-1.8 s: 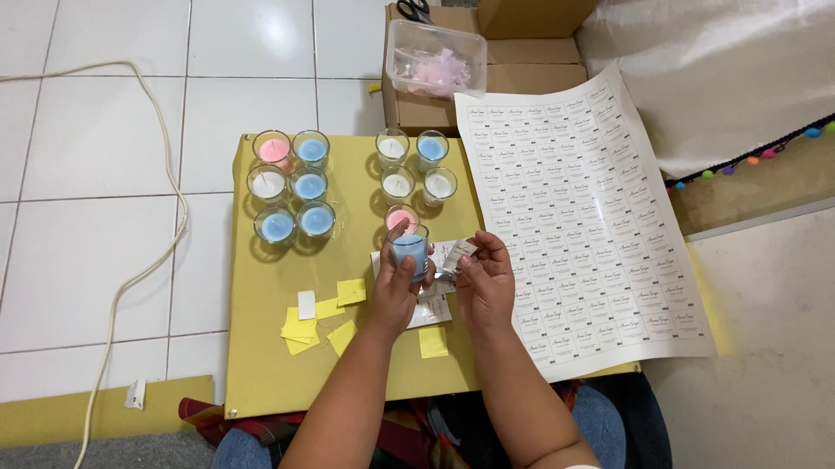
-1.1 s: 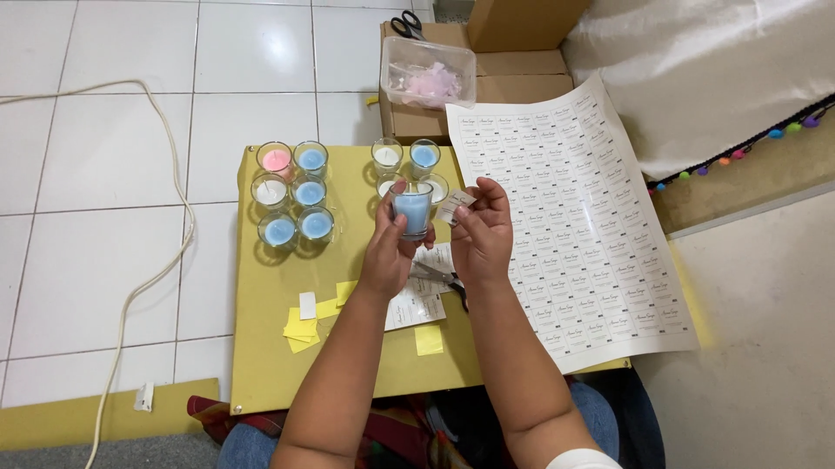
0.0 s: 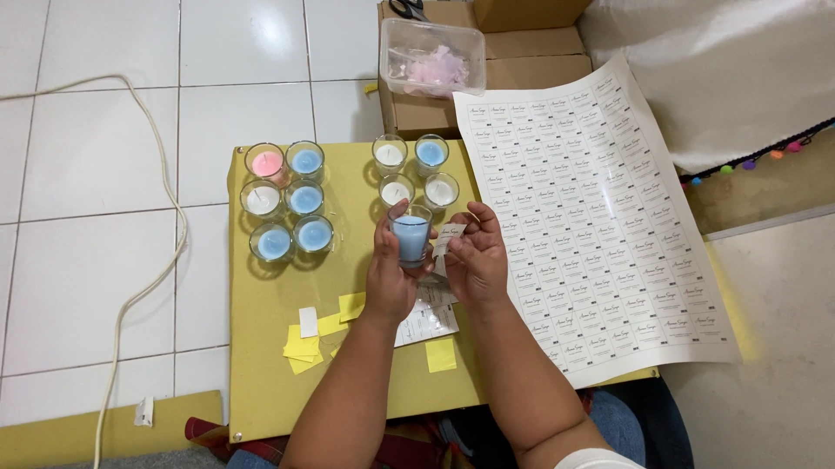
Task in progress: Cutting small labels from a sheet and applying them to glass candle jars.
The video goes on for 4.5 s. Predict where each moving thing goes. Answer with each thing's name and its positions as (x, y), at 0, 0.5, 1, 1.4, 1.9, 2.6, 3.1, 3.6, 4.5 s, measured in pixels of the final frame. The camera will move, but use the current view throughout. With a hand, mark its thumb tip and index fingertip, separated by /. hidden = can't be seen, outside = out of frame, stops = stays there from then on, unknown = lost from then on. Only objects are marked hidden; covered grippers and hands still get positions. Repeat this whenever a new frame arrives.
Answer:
blue candle in glass jar: (411, 236) (419, 230) (426, 229) (426, 230) (427, 229) (428, 228) (430, 230) (428, 230) (411, 226)
small white printed label: (447, 238) (453, 238) (439, 246) (438, 246) (438, 244) (441, 244) (445, 244) (439, 242) (417, 236)
left hand: (379, 231)/(404, 205) (395, 238)/(401, 203) (412, 244)/(410, 205) (400, 246)/(407, 205) (405, 246)/(407, 203) (409, 248)/(407, 206) (418, 252)/(409, 206) (412, 251)/(413, 207) (411, 240)/(388, 202)
right hand: (451, 241)/(475, 206) (454, 243)/(481, 207) (441, 246)/(475, 213) (441, 245)/(473, 212) (441, 244)/(473, 213) (443, 241)/(476, 212) (444, 240)/(479, 213) (439, 239)/(476, 211) (423, 302)/(416, 228)

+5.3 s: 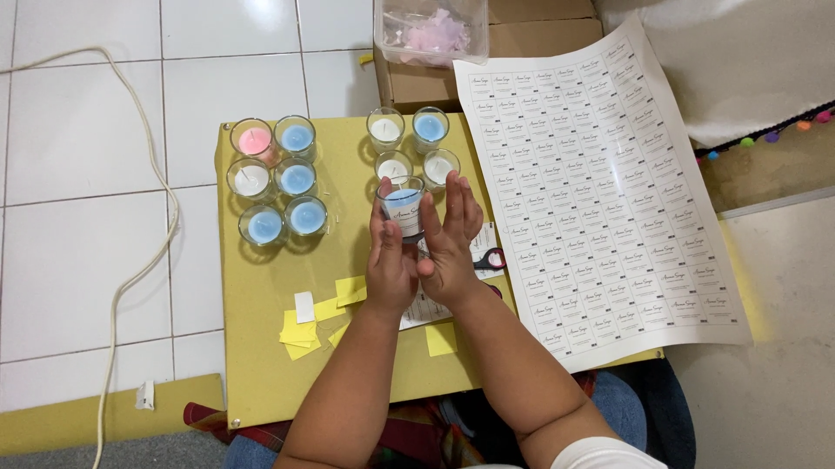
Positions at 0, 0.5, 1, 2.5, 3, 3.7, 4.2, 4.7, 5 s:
blue candle in glass jar: (403, 208) (407, 204) (404, 202) (418, 215) (426, 216) (439, 222) (431, 221) (440, 219) (438, 218)
small white printed label: (406, 219) (423, 213) (417, 210) (418, 223) (427, 226) (434, 235) (429, 237) (442, 227) (442, 224)
left hand: (391, 224)/(384, 185) (375, 247)/(380, 182) (367, 258)/(377, 183) (401, 228)/(403, 184) (415, 235)/(410, 185) (428, 235)/(424, 188) (418, 232)/(420, 195) (420, 231)/(426, 191) (435, 235)/(426, 187)
right hand: (419, 276)/(425, 194) (412, 273)/(417, 200) (407, 285)/(390, 216) (461, 233)/(439, 181) (450, 230)/(438, 185) (471, 227)/(441, 190) (447, 238)/(438, 193) (447, 233)/(441, 188) (452, 236)/(440, 184)

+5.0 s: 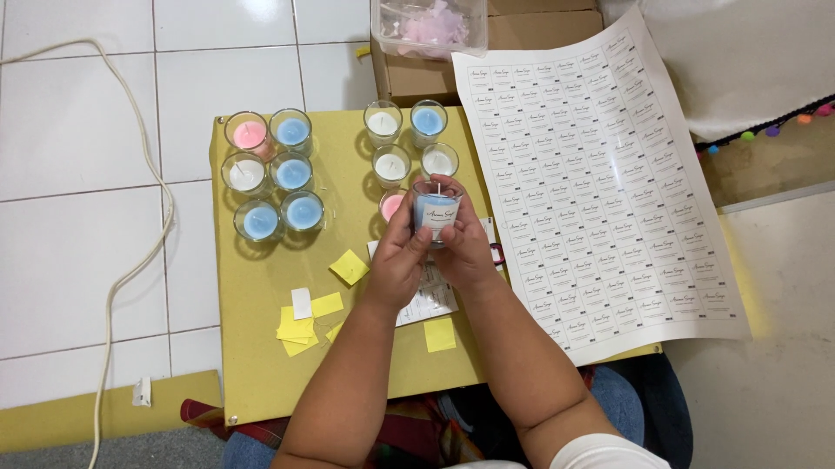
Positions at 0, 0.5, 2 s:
left hand: (432, 230)/(423, 181) (430, 230)/(417, 181) (410, 225)/(417, 185)

